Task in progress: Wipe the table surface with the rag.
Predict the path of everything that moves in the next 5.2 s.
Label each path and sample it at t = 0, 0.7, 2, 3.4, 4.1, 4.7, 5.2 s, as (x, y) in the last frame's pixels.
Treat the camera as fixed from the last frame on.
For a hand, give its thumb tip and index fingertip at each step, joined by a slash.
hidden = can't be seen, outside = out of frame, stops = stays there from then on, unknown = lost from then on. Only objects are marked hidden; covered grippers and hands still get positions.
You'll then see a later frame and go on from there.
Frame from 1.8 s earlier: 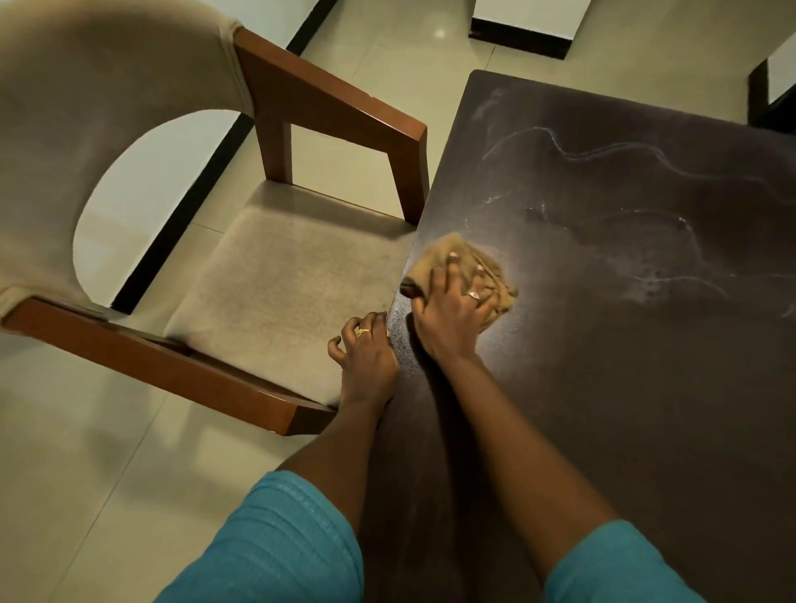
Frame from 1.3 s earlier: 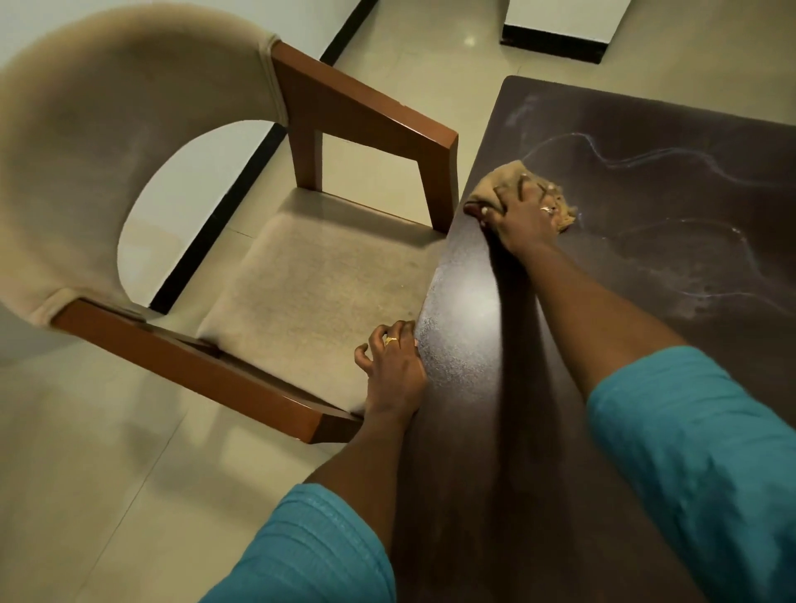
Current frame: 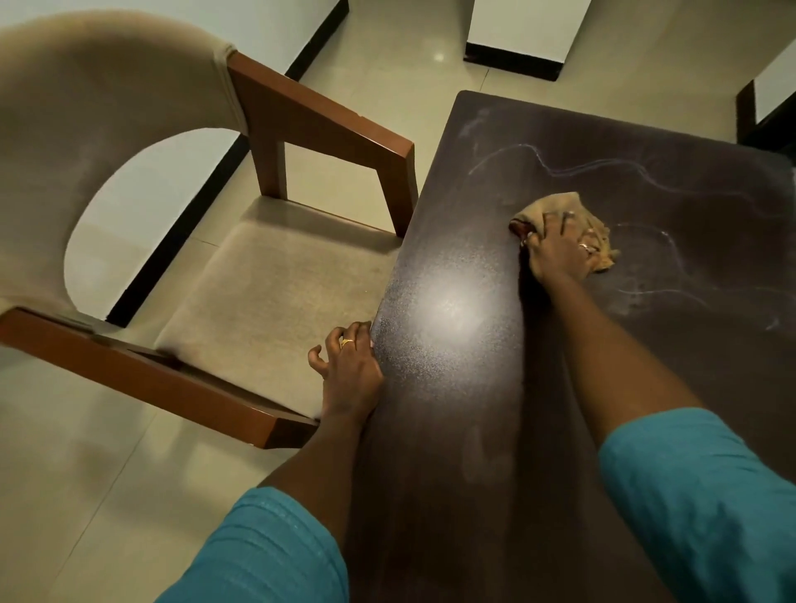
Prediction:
tan cloth rag: (562, 229) (560, 272) (777, 317) (755, 260) (648, 258) (714, 299) (550, 225)
left hand: (363, 349)/(365, 322) (374, 353)/(372, 321) (560, 341)/(557, 313) (577, 336)/(575, 309) (579, 334)/(578, 311) (584, 332)/(577, 306) (433, 259)/(417, 238)
right hand: (532, 234)/(554, 213) (526, 297)/(539, 264) (732, 323)/(757, 301) (715, 268)/(732, 243) (615, 284)/(617, 253) (659, 286)/(692, 277) (506, 226)/(533, 208)

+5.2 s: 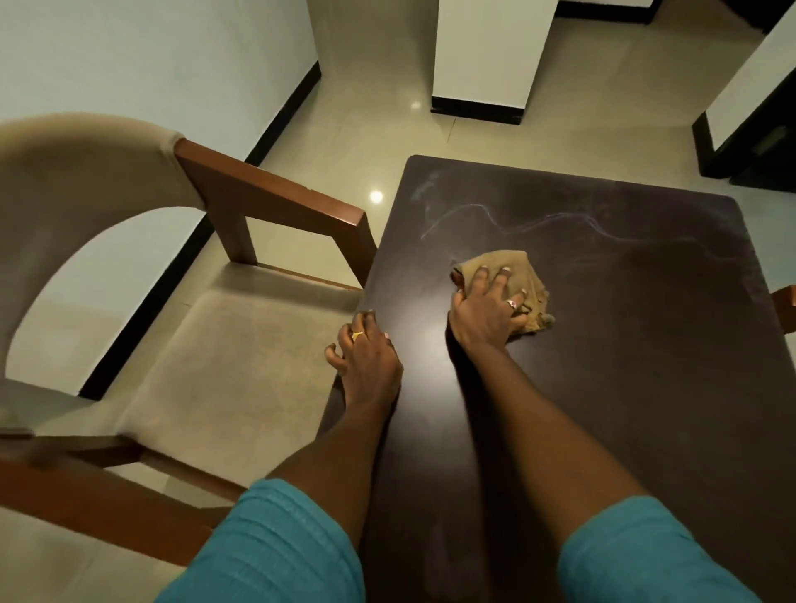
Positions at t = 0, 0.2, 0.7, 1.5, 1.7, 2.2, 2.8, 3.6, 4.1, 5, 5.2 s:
tan cloth rag: (504, 287) (415, 260) (420, 197) (415, 228) (417, 214) (490, 178) (477, 169) (542, 198) (441, 213) (517, 230) (437, 232)
left hand: (384, 334)/(368, 312) (371, 326)/(356, 303) (394, 286)/(381, 264) (395, 290)/(384, 263) stops
right hand: (460, 292)/(486, 271) (384, 282)/(393, 255) (399, 213)/(405, 188) (400, 259)/(402, 230) (398, 242)/(406, 221) (466, 190)/(479, 172) (447, 177)/(459, 162) (520, 206)/(530, 191) (420, 233)/(422, 214) (488, 243)/(498, 223) (419, 255)/(418, 232)

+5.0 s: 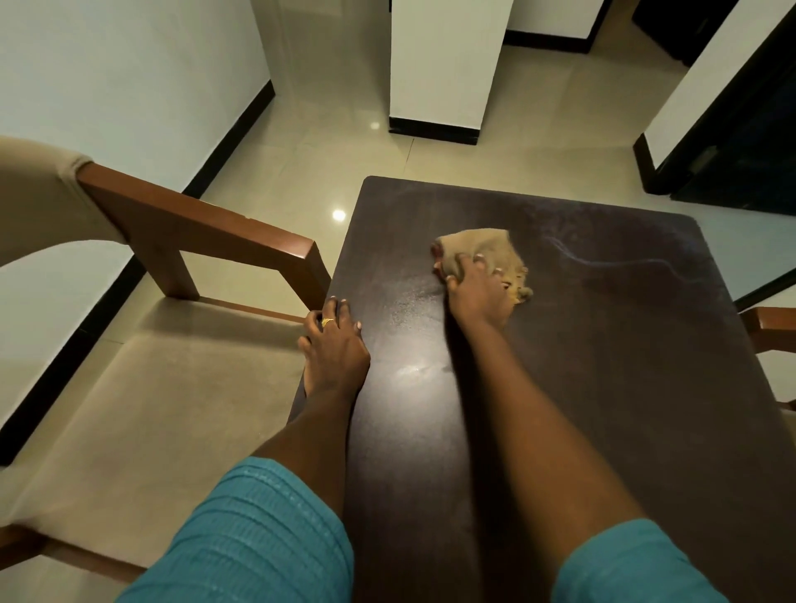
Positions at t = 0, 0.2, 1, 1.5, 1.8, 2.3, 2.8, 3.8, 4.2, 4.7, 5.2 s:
tan cloth rag: (483, 259) (396, 263) (571, 318) (564, 233) (522, 213) (668, 224) (677, 234) (695, 258) (712, 277) (737, 359) (706, 278)
left hand: (355, 324)/(342, 301) (354, 324)/(342, 303) (422, 331)/(417, 302) (511, 331)/(510, 298) (513, 326)/(511, 297) (518, 320)/(513, 295) stops
right hand: (453, 273)/(462, 251) (377, 290)/(375, 263) (535, 327)/(549, 305) (540, 247)/(541, 229) (494, 231)/(498, 216) (631, 222)/(657, 201) (632, 231)/(649, 219) (661, 260)/(682, 250) (685, 276)/(711, 263) (689, 345)/(698, 349) (668, 273)/(676, 266)

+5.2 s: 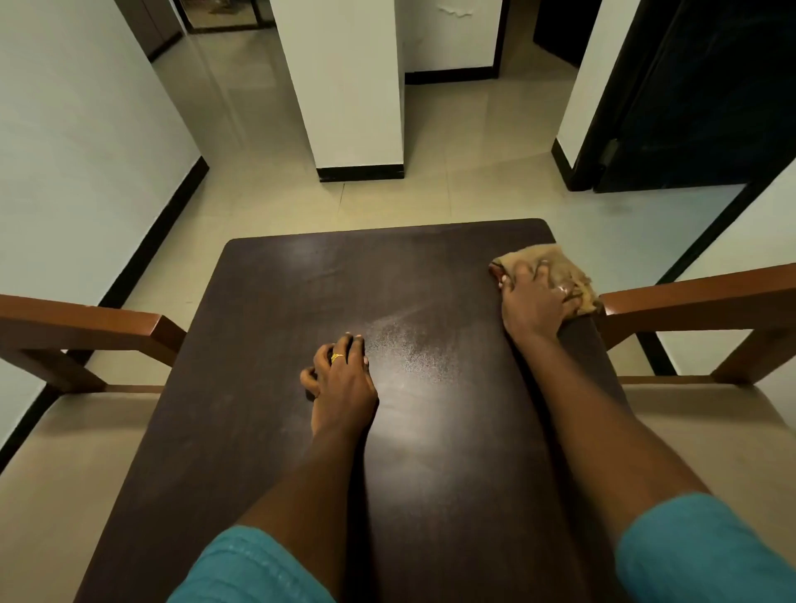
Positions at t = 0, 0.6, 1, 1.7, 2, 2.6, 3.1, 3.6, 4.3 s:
tan cloth rag: (546, 276) (449, 229) (301, 249) (559, 333) (484, 351) (192, 414) (537, 434) (345, 452) (414, 584)
left hand: (359, 357)/(357, 333) (357, 359)/(354, 330) (363, 374)/(351, 345) (345, 354)/(348, 332) (228, 406)/(230, 376) (110, 496)/(125, 477) (84, 529)/(119, 549) (65, 563)/(95, 569) outside/(84, 582)
right hand: (509, 278)/(522, 269) (408, 234)/(418, 221) (269, 276)/(274, 250) (515, 335)/(542, 317) (432, 346)/(457, 329) (150, 453)/(167, 410) (486, 430)/(522, 412) (289, 468)/(317, 437) outside/(397, 572)

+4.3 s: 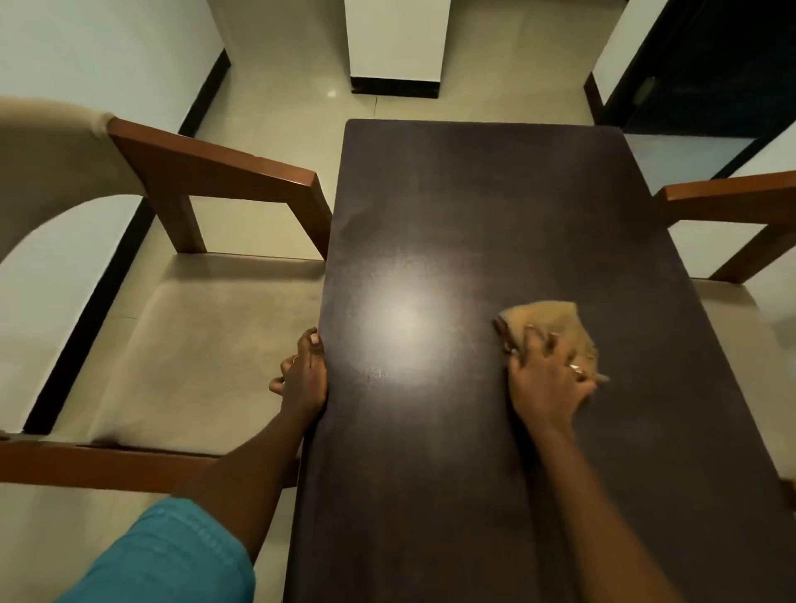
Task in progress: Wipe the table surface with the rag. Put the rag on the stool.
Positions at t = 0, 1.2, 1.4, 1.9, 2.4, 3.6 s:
tan cloth rag: (550, 336) (623, 432) (756, 512) (598, 535) outside outside
left hand: (308, 333)/(319, 333) (294, 465)/(300, 461) (296, 515)/(289, 506) outside/(301, 594) outside outside
right hand: (512, 359)/(531, 336) (584, 452)/(599, 420) (698, 511)/(724, 486) (545, 562)/(555, 507) outside outside

